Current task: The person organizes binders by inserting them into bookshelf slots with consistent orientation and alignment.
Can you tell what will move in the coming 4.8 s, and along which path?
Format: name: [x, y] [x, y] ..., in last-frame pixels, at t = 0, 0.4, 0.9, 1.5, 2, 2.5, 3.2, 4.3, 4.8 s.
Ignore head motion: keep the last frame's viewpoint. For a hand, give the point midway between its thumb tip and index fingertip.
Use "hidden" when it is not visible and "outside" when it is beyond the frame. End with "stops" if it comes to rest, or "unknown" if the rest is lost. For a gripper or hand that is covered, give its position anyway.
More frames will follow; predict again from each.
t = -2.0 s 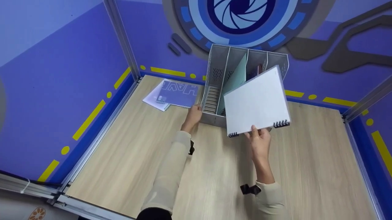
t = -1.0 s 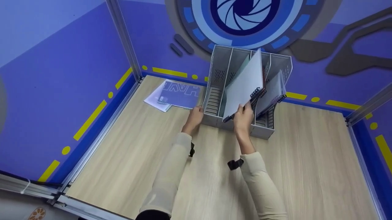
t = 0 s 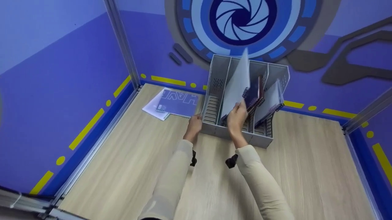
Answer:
white notebook with black rings: [237, 84] [235, 81] [230, 86] [235, 95] stops
right hand: [239, 103] [236, 99] [225, 107] [229, 114] [233, 126] [232, 144] [229, 149] [214, 148] [208, 147]

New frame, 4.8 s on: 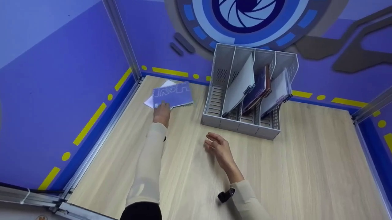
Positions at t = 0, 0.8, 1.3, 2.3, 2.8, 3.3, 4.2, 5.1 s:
purple notebook with HAVE lettering: [173, 95] [161, 104] [164, 110] [180, 119] [185, 119] [187, 117] [209, 101] [239, 92]
left hand: [169, 113] [163, 121] [165, 131] [177, 140] [181, 142] [182, 141] [193, 131] [208, 113]
right hand: [212, 140] [212, 140] [201, 139] [184, 128] [188, 130] [191, 130] [212, 120] [237, 113]

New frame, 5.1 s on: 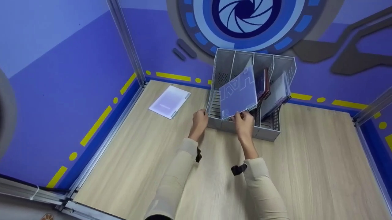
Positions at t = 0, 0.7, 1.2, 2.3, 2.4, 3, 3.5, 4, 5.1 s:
purple notebook with HAVE lettering: [238, 94] [230, 92] [225, 90] [219, 91] stops
left hand: [209, 115] [208, 116] [208, 116] [208, 116] [208, 116] [208, 116] [208, 116] [208, 116] [186, 114]
right hand: [237, 114] [230, 111] [225, 109] [217, 105] [217, 105] [219, 100] [219, 101] [220, 107] [219, 136]

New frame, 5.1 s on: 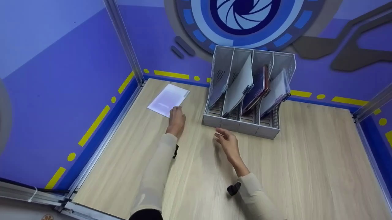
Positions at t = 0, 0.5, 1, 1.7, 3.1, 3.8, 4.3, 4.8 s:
pale lavender notebook: [168, 100] [168, 100] [169, 102] [170, 104] [172, 101] [197, 104] [212, 107] [217, 115]
left hand: [185, 113] [176, 117] [173, 117] [173, 120] [172, 118] [187, 121] [197, 128] [203, 134]
right hand: [219, 134] [218, 136] [218, 136] [218, 138] [217, 136] [216, 135] [214, 129] [213, 126]

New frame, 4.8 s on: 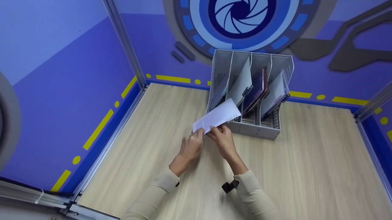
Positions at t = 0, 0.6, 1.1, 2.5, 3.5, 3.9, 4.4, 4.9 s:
pale lavender notebook: [217, 116] [218, 115] [220, 116] [238, 118] [234, 100] [226, 95] [222, 91] [220, 91]
left hand: [204, 136] [209, 138] [208, 128] [209, 116] stops
right hand: [214, 128] [219, 130] [222, 132] [239, 136] [234, 119] [228, 112] [222, 105] [218, 106]

